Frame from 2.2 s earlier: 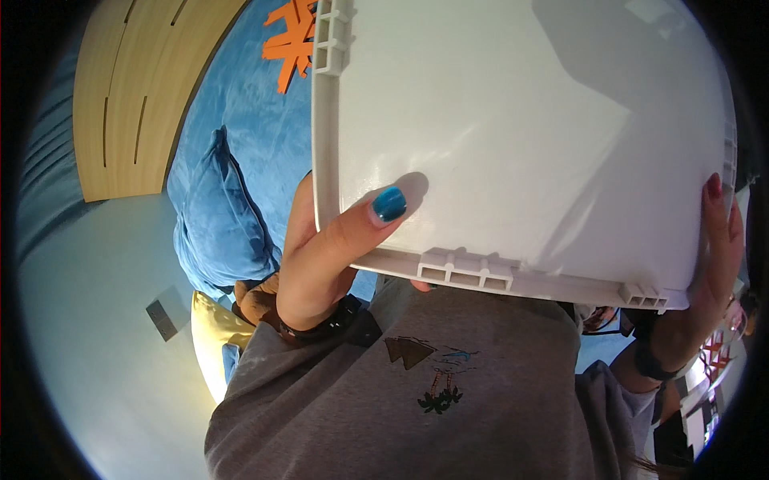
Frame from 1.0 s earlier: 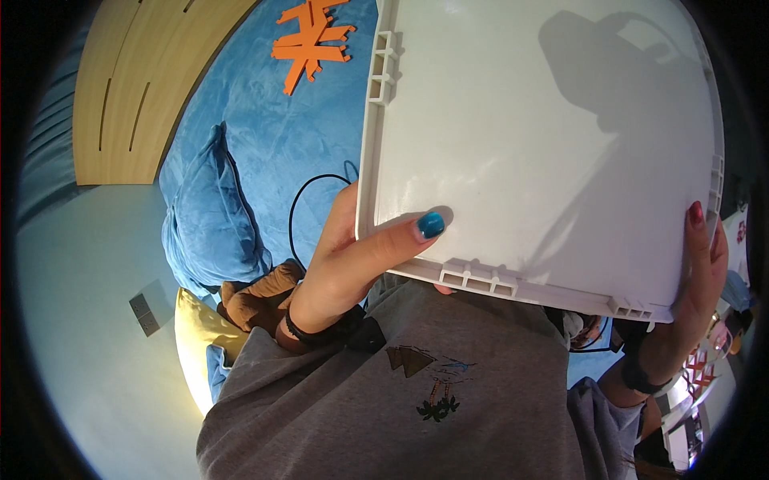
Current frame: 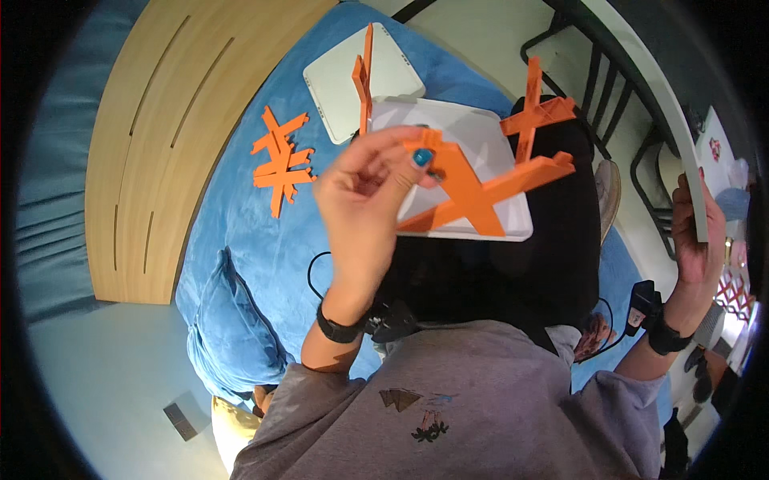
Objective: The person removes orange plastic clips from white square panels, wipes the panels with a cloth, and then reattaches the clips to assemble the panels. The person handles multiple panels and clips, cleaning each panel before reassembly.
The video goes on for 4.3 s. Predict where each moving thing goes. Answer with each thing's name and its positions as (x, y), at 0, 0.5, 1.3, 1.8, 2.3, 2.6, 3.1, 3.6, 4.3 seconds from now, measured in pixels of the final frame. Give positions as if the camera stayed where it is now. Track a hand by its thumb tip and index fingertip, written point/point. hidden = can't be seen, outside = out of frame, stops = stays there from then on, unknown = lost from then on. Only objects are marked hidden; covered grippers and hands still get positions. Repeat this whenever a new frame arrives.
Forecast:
plain white square panel: (663, 96) (640, 113) (658, 33) (670, 64) (663, 81) (655, 73) (534, 68) (430, 113) (428, 130)
white panel with orange X supports: (451, 168) (456, 156) (433, 156) (424, 162) (347, 81) (425, 154) (429, 142) (393, 193) (373, 178)
left hand: (418, 160)/(414, 135) (396, 156)/(390, 132) (428, 236)/(418, 199) (413, 210)/(407, 186) (240, 178)/(268, 154) (321, 182)/(343, 168) (329, 178)/(347, 156) (335, 199)/(345, 180) (341, 204)/(362, 181)
right hand: (701, 180)/(685, 169) (680, 189)/(666, 185) (685, 114)/(703, 101) (712, 153)/(719, 145) (698, 153)/(702, 148) (694, 153)/(698, 145) (621, 193)/(614, 137) (477, 239)/(439, 172) (438, 258)/(419, 194)

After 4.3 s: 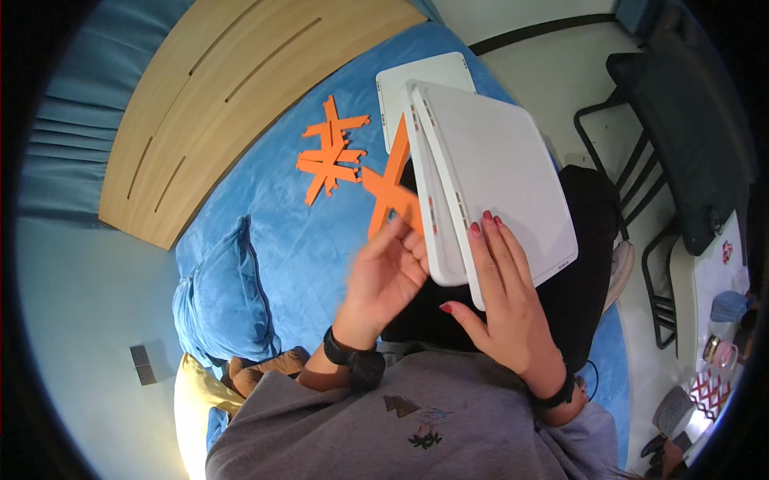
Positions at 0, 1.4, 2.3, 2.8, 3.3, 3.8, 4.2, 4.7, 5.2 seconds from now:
plain white square panel: (499, 180) (610, 219) (484, 196) (496, 196) (475, 188) (470, 186) (462, 185) (462, 188) (482, 190)
white panel with orange X supports: (435, 204) (343, 146) (236, 138) (384, 145) (324, 79) (370, 85) (326, 74) (375, 124) (326, 97)
left hand: (400, 218)/(423, 203) (250, 227)/(261, 209) (230, 234)/(242, 196) (253, 225)/(285, 192) (278, 218)/(301, 170) (305, 231)/(326, 173) (292, 221)/(311, 215) (320, 218)/(313, 227) (276, 235)/(292, 190)
right hand: (472, 291)/(476, 233) (675, 269)/(678, 254) (438, 292)/(435, 270) (428, 291)/(430, 275) (416, 294)/(421, 281) (402, 297)/(409, 272) (398, 296)/(402, 273) (403, 294)/(406, 270) (433, 285)/(432, 270)

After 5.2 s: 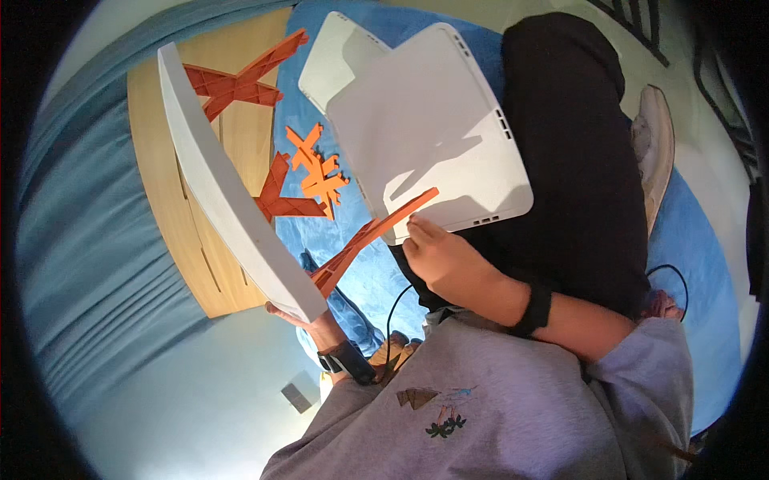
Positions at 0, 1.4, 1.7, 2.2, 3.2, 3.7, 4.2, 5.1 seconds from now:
plain white square panel: (427, 134) (404, 158) (401, 153) (403, 152) (417, 148) (416, 138) (416, 137) (402, 149)
white panel with orange X supports: (228, 198) (422, 22) (414, 36) (395, 53) (432, 33) (421, 25) (414, 33) (435, 30)
left hand: (266, 305)/(256, 272) (371, 216)/(376, 201) (371, 198)/(386, 178) (373, 198)/(389, 180) (374, 197)/(389, 180) (374, 197)/(388, 184) (374, 198)/(388, 183) (402, 197)/(413, 179)
right hand: (425, 261)/(418, 246) outside/(513, 22) outside/(499, 23) (482, 14)/(487, 34) outside/(528, 10) outside/(517, 10) (519, 5)/(521, 25) (551, 14)/(538, 34)

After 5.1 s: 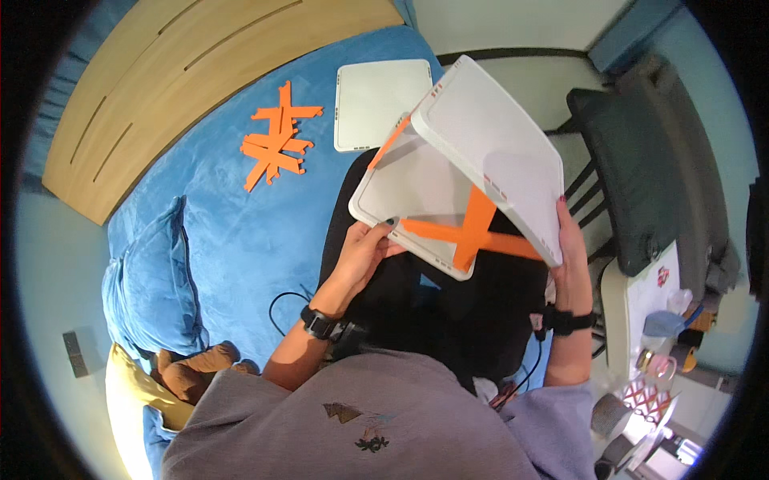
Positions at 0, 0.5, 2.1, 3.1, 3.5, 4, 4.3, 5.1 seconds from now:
plain white square panel: (418, 192) (426, 204) (495, 284) stops
white panel with orange X supports: (495, 150) (603, 167) (645, 315) (648, 301) (660, 287) (660, 282) (661, 278) (657, 284)
left hand: (388, 223)/(401, 217) (409, 234)/(417, 233) (463, 244)/(476, 245) (453, 263)/(465, 231) (454, 265)/(467, 236) stops
right hand: (561, 199)/(539, 199) (596, 261)/(584, 252) (638, 341)/(618, 338) (652, 300)/(636, 302) (663, 286)/(648, 292) (667, 285)/(648, 288) stops

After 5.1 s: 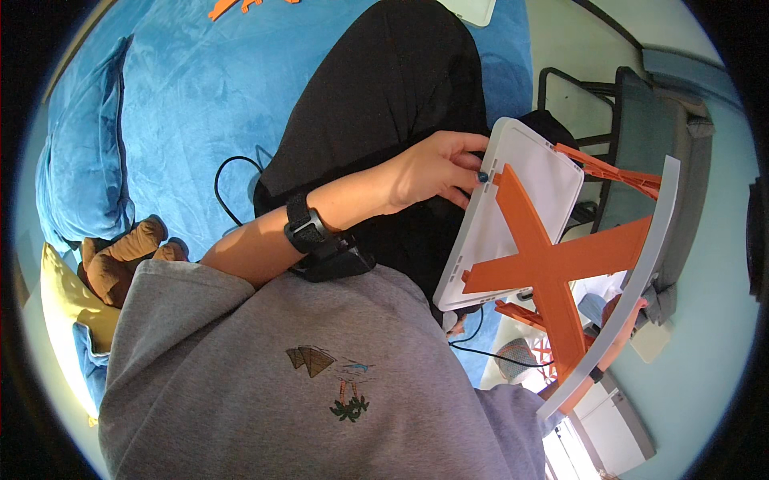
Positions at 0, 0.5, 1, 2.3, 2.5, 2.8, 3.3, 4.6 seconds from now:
white panel with orange X supports: (632, 292) (647, 298) (644, 300) (618, 296) (624, 289) (623, 291) (615, 281) (602, 263)
left hand: (485, 179)/(503, 152) (486, 179)/(504, 152) (485, 180)/(504, 152) (478, 182)/(500, 153) (481, 181)/(501, 152) (484, 187)/(493, 168) (451, 282)/(471, 240) (484, 202)/(489, 216)

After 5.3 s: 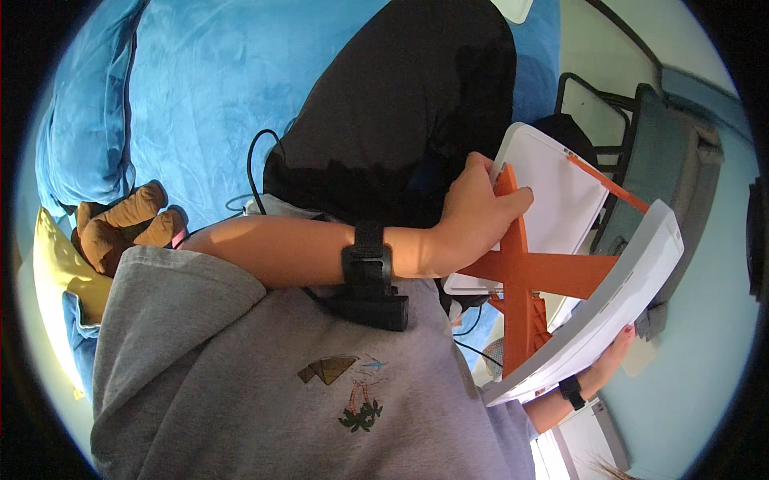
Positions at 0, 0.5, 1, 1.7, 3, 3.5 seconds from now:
plain white square panel: (535, 218) (542, 219) (540, 222) (536, 226) (534, 201) (540, 192)
white panel with orange X supports: (601, 312) (599, 329) (604, 332) (608, 338) (641, 239) (646, 287)
left hand: (525, 193)/(497, 175) (528, 192)/(513, 181) (509, 194)/(520, 180) (526, 204)/(520, 187) (537, 93)/(550, 104) (489, 168)/(505, 147)
right hand: (628, 327)/(620, 314) (624, 336)/(616, 323) (620, 335)/(609, 330) (619, 336)/(608, 332) (645, 303)/(636, 284) (641, 354)/(647, 295)

